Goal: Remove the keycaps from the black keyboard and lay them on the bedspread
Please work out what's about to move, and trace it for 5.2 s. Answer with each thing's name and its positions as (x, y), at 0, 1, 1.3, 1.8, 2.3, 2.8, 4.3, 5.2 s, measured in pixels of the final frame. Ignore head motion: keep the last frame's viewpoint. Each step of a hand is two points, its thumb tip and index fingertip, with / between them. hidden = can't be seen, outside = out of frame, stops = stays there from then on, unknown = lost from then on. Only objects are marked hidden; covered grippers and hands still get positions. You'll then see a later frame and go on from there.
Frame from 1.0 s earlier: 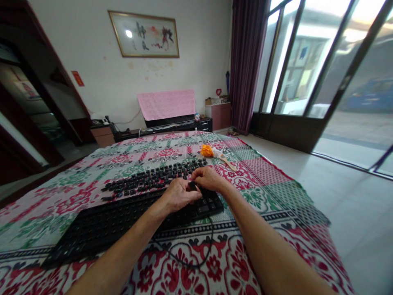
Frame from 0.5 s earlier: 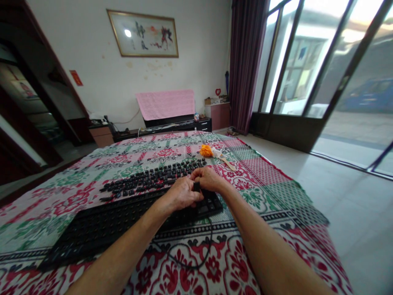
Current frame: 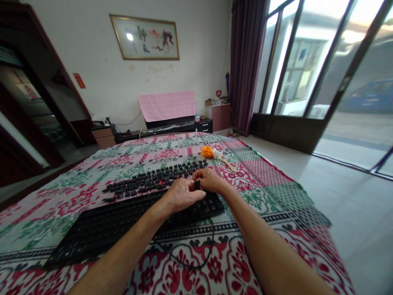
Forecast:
thin metal prying tool with a black handle: (197, 184) (196, 188) (197, 189) (193, 186) (189, 183) (192, 187) (186, 187) (189, 188)
left hand: (201, 194)/(198, 199) (200, 195)/(204, 197) (201, 196)/(205, 200) (205, 195)/(207, 200) (195, 189)/(198, 189) (197, 194)/(201, 195) (195, 191)/(198, 190) (195, 191)/(198, 192)

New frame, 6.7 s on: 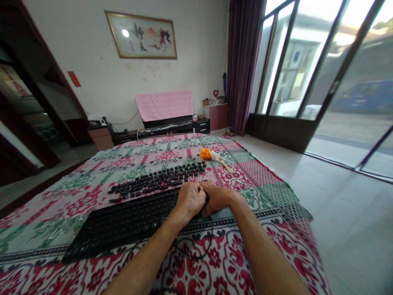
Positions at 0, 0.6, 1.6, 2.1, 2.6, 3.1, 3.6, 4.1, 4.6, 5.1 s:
thin metal prying tool with a black handle: hidden (188, 190) (175, 182) (171, 181) (162, 180) (159, 179) (158, 179) (158, 178) (159, 179) (164, 181)
black keycap: hidden hidden (183, 185) (179, 185) (192, 173) (185, 179) (184, 181) (183, 180) (183, 181) (187, 179)
left hand: (201, 190)/(203, 195) (195, 193)/(199, 192) (180, 176)/(180, 175) (174, 174)/(172, 177) (172, 176)/(170, 177) (171, 175)/(169, 177) (172, 176)/(170, 178) (173, 177)/(171, 178) (173, 177)/(172, 179) (180, 184)/(178, 181)
right hand: (206, 216)/(196, 192) (205, 218)/(194, 189) (187, 191)/(186, 187) (185, 187)/(186, 185) (196, 175)/(195, 174) (191, 180)/(190, 180) (192, 181)/(191, 182) (190, 181)/(191, 180) (190, 182)/(191, 181) (199, 173)/(202, 179)

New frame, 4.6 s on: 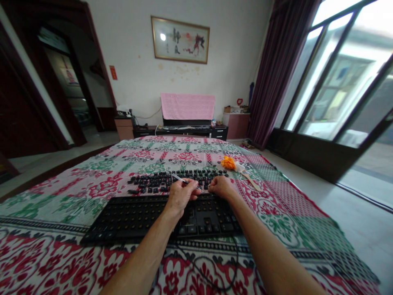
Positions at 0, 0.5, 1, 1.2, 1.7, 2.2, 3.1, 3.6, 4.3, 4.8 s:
thin metal prying tool with a black handle: (182, 181) (187, 184) (207, 198) (213, 198) (223, 195) (223, 194) (216, 197) (215, 198) (216, 197) (213, 194)
left hand: (198, 182)/(195, 183) (205, 191)/(201, 187) (222, 204)/(221, 203) (227, 206)/(227, 206) (238, 210)/(236, 213) (230, 208)/(232, 211) (229, 210)/(231, 212) (228, 210)/(229, 210) (227, 211)/(229, 211) (221, 203)/(219, 203)
right hand: (211, 190)/(211, 189) (222, 183)/(224, 190) (223, 189)/(225, 196) (226, 195)/(224, 197) (225, 196)/(223, 198) (227, 198)/(223, 197) (221, 193)/(222, 198) (221, 193)/(222, 198) (223, 189)/(223, 195) (222, 193)/(213, 184)

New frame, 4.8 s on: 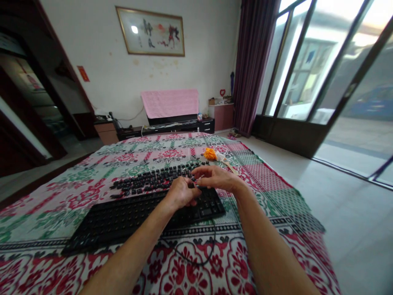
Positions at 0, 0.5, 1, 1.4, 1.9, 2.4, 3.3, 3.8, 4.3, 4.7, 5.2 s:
black keyboard: (146, 216) (146, 216) (146, 216) (146, 216) (148, 213) (145, 214) (138, 218) stops
thin metal prying tool with a black handle: (192, 184) (185, 183) (184, 178) (207, 167) (218, 169) (208, 169) (195, 176) (204, 174) (201, 182) (201, 185) (201, 186)
left hand: (199, 192)/(198, 192) (192, 189)/(193, 197) (188, 188)/(189, 194) (168, 189)/(169, 189) (161, 190)/(165, 191) (164, 187)/(165, 186) (173, 190)/(175, 187) (180, 190)/(181, 189) (189, 187)/(192, 182) (192, 198)/(195, 186) (197, 217)/(194, 191)
right hand: (197, 183)/(190, 176) (186, 177)/(185, 182) (182, 178)/(184, 182) (202, 170)/(203, 176) (213, 168)/(210, 174) (202, 170)/(203, 170) (195, 183)/(191, 181) (201, 184)/(201, 183) (200, 192)/(197, 193) (200, 194)/(196, 196) (202, 197)/(197, 199)

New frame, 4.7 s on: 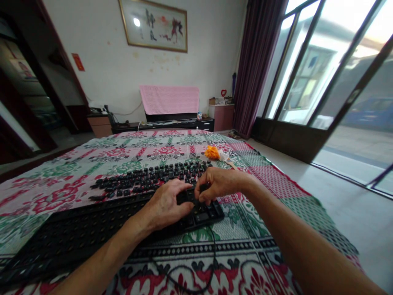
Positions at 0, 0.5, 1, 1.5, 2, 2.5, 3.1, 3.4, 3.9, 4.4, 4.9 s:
thin metal prying tool with a black handle: (203, 188) (204, 190) (203, 191) (196, 195) (197, 186) (200, 177) (209, 158) (212, 157) (215, 157) (215, 157) (212, 161)
black keycap: hidden hidden hidden hidden (192, 202) (193, 198) (186, 196) (191, 180) (201, 176) stops
left hand: (191, 205)/(195, 190) (198, 230)/(193, 196) (199, 230)/(195, 197) (199, 228)/(196, 200) (200, 231)/(198, 198) (194, 201)/(198, 197) (184, 199)/(188, 194) (189, 183)/(192, 178) (200, 178)/(200, 176) (200, 179)/(201, 178) (193, 178)/(195, 179)
right hand: (203, 200)/(197, 202) (204, 205)/(199, 207) (207, 204)/(200, 209) (205, 204)/(197, 211) (204, 195)/(196, 199) (199, 191)/(193, 192) (202, 169)/(201, 165) (207, 166)/(204, 162) (212, 165)/(207, 162) (213, 166)/(207, 163) (209, 169)/(205, 168)

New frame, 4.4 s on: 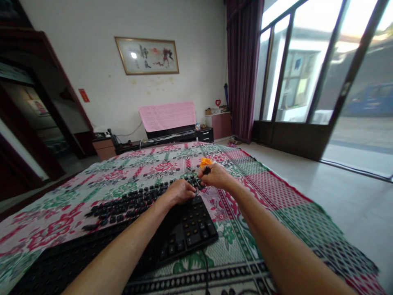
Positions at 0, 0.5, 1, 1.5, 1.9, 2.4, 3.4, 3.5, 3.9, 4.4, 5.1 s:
thin metal prying tool with a black handle: (206, 170) (203, 175) (202, 190) (204, 204) (203, 209) (199, 207) (197, 204) (193, 206) (188, 195) (188, 195) (208, 179)
left hand: (194, 195)/(196, 194) (185, 196)/(188, 196) (180, 217)/(185, 215) (185, 225)/(186, 219) (195, 248)/(188, 218) (196, 253)/(190, 221) (197, 251)/(189, 218) (197, 251)/(189, 221) (195, 251)/(188, 218) (184, 220)/(181, 227) (178, 217)/(182, 212)
right hand: (205, 180)/(199, 177) (200, 185)/(196, 183) (191, 201)/(196, 206) (202, 221)/(198, 221) (202, 225)/(196, 226) (192, 220)/(197, 226) (190, 216)/(195, 221) (187, 219)/(194, 223) (180, 212)/(188, 218) (175, 204)/(180, 211) (197, 183)/(199, 190)

